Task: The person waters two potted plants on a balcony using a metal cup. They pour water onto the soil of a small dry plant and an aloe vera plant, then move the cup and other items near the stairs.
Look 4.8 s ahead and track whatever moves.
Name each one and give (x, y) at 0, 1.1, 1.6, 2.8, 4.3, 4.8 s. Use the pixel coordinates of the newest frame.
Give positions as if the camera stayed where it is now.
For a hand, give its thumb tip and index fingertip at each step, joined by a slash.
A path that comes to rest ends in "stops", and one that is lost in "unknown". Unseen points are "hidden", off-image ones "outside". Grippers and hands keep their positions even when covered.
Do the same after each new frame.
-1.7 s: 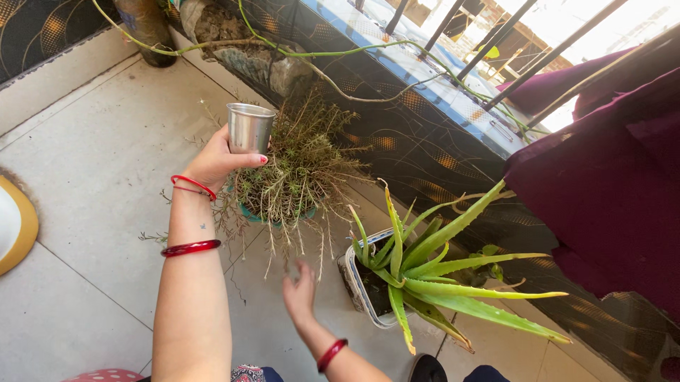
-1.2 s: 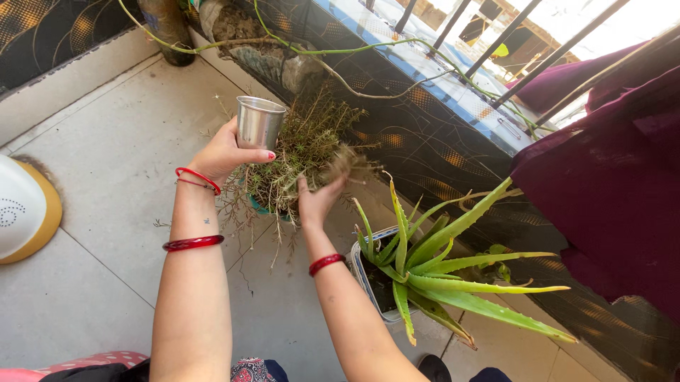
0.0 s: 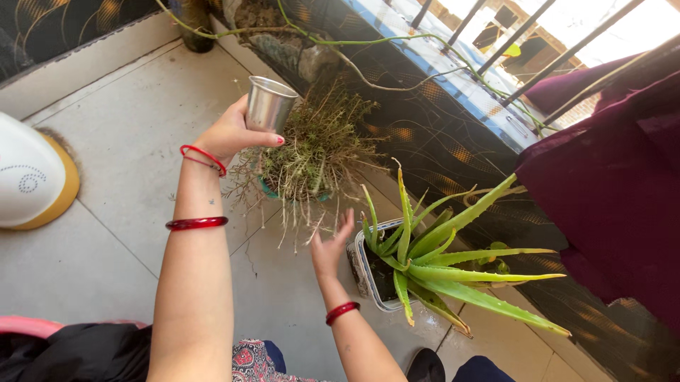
steel cup: (269, 104) (251, 111) (248, 110) (254, 106) (365, 92) (360, 102)
aloe vera plant in white square pot: (395, 265) (395, 265) (395, 265) (395, 265) (385, 268) (393, 249)
left hand: (278, 144)/(277, 99) (261, 146)/(259, 105) (260, 146)/(256, 103) (265, 142)/(260, 96) (374, 133)/(373, 92) (367, 135)/(364, 110)
right hand: (312, 227)/(352, 211) (308, 159)/(324, 142) (308, 173)/(335, 148) (270, 175)/(286, 136) (411, 307)/(404, 296) (435, 262)/(430, 252)

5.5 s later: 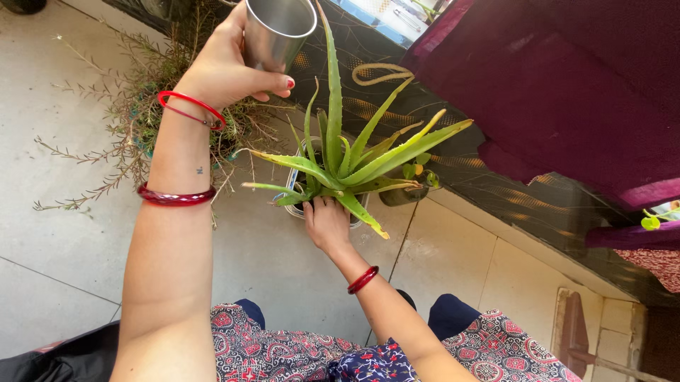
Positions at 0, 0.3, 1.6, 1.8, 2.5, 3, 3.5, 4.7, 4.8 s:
steel cup: (276, 32) (290, 39) (360, 253) (373, 266) (369, 270) (374, 269) (376, 267) (360, 259) (358, 259)
left hand: (287, 84)/(277, 12) (296, 92)/(291, 18) (327, 284)/(330, 239) (318, 255)/(317, 241) (286, 173)/(298, 172) (294, 188)/(300, 185) (291, 195)/(293, 197) (303, 193)/(307, 186) (305, 191)/(313, 182)
right hand: (306, 205)/(313, 200) (306, 207)/(312, 204) (353, 281)/(350, 240) (369, 291)/(364, 250) (365, 296)/(360, 260) (367, 294)/(362, 254) (371, 292)/(366, 250) (352, 283)/(349, 241) (351, 283)/(348, 242)

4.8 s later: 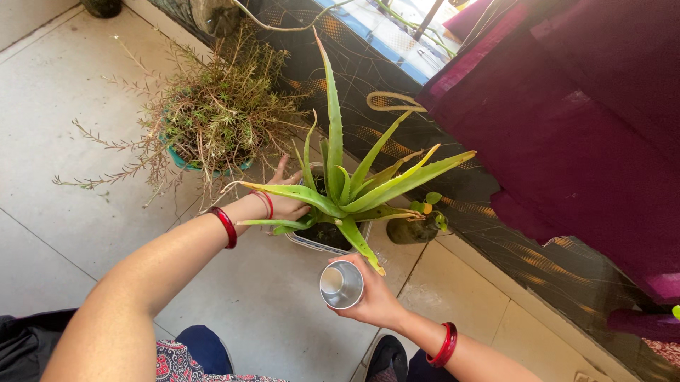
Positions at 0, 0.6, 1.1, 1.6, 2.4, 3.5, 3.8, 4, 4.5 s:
steel cup: (341, 284) (343, 284) (331, 281) (238, 268) (45, 218) (40, 219) (41, 217) (32, 215) (38, 203)
bunch of dry leaves and twigs: hidden hidden (119, 192) (95, 272) (95, 272) hidden hidden hidden hidden
left hand: (307, 208)/(317, 201) (268, 206)/(271, 196) (104, 213)/(106, 192) (155, 264)/(170, 211) (68, 227)/(16, 198) (66, 226)/(9, 199) (72, 225)/(12, 197) (63, 222)/(7, 194) (68, 213)/(16, 186)
right hand: (330, 308)/(334, 264) (331, 308)/(333, 265) (319, 306)/(317, 262) (235, 297)/(236, 254) (207, 238)/(200, 236) (170, 223)/(169, 214) (172, 262)/(172, 259) (118, 208)/(111, 202) (185, 289)/(168, 285)

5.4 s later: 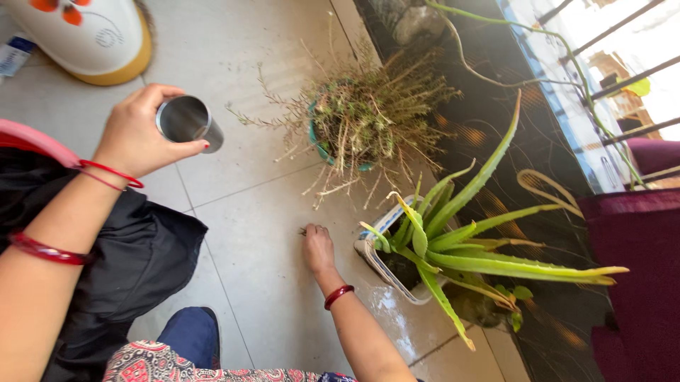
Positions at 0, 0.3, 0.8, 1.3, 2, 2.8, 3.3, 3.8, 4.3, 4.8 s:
steel cup: (189, 123) (188, 114) (342, 92) outside hidden hidden hidden hidden hidden hidden
bunch of dry leaves and twigs: hidden hidden (284, 234) (305, 73) hidden hidden hidden hidden hidden hidden
left hand: (204, 142)/(181, 98) (207, 132)/(181, 80) (351, 131)/(327, 51) (253, 13)/outside unknown
right hand: (309, 238)/(308, 232) (286, 265)/(285, 264) (283, 218)/(285, 214) (311, 62)/(308, 57) unknown

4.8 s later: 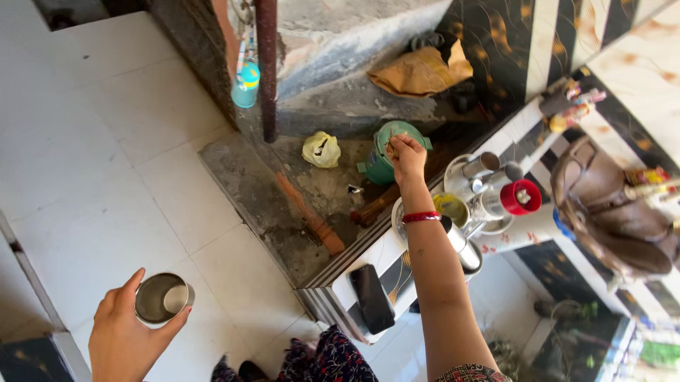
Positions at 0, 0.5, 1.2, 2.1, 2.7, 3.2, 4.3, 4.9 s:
steel cup: (164, 298) (205, 193) (252, 158) (261, 144) (254, 155) (290, 147) (285, 158) (275, 163)
bunch of dry leaves and twigs: (391, 151) (332, 157) (324, 149) (314, 151) stops
silver foil wrapper scrap: (354, 189) (354, 189) (354, 189) (354, 189) (339, 198) (333, 149) (299, 126) hidden
thin broom straw: hidden hidden hidden hidden hidden (357, 158) (336, 135) (309, 137)
left hand: (186, 309)/(140, 271) (215, 208)/(204, 168) (253, 170)/(257, 142) (265, 155)/(270, 133) (254, 168)/(264, 143) (286, 155)/(298, 138) (280, 159)/(292, 157) (272, 166)/(282, 163)
right hand: (394, 138)/(397, 138) (335, 158)/(336, 159) (322, 165)/(324, 166) (316, 202)/(328, 204) (332, 217)/(333, 218) (322, 169)/(337, 164) (293, 155)/(293, 153) (297, 143)/(295, 138)

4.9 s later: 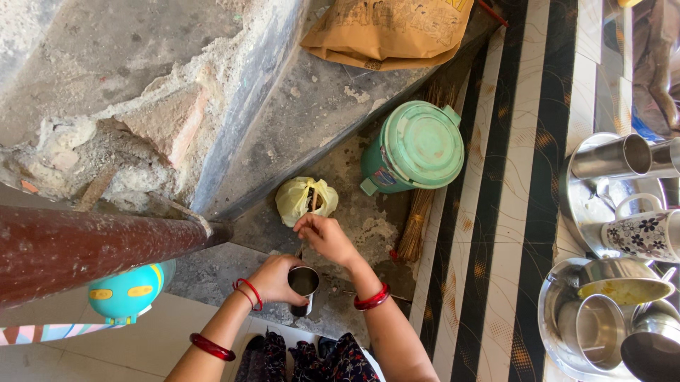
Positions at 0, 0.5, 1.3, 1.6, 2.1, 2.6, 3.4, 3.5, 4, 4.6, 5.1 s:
steel cup: (302, 288) (307, 276) (318, 282) (307, 282) (300, 291) (301, 289) (399, 181) (407, 169) (435, 114) (368, 139) (356, 161)
small yellow plastic bag: (305, 199) (305, 199) (305, 199) (305, 199) (305, 199) (319, 202) (387, 209) (411, 212) (482, 181) hidden hidden
green bin lid: (424, 144) (424, 144) (424, 144) (424, 144) (424, 144) (424, 144) (424, 144) (447, 126) (472, 102) (459, 105) (459, 105)
thin broom straw: (310, 208) (303, 239) (317, 195) (330, 187) hidden hidden hidden hidden hidden hidden hidden
left hand: (305, 303)/(305, 273) (307, 294)/(308, 261) (316, 301)/(322, 260) (309, 303)/(311, 267) (304, 313)/(305, 275) (305, 310)/(306, 272) (401, 185)/(395, 164) (413, 166)/(403, 154) (436, 100)/(422, 107) (375, 141)/(361, 125) (363, 185)/(356, 124)
right hand: (305, 234)/(298, 230) (309, 244)/(284, 240) (301, 223)/(294, 227) (321, 210)/(319, 215) (304, 214)/(306, 201) (327, 207)/(323, 200) (366, 198)/(375, 198) (380, 204)/(385, 197) (411, 168)/(411, 164) (369, 143)/(388, 126) (369, 195)/(383, 186)

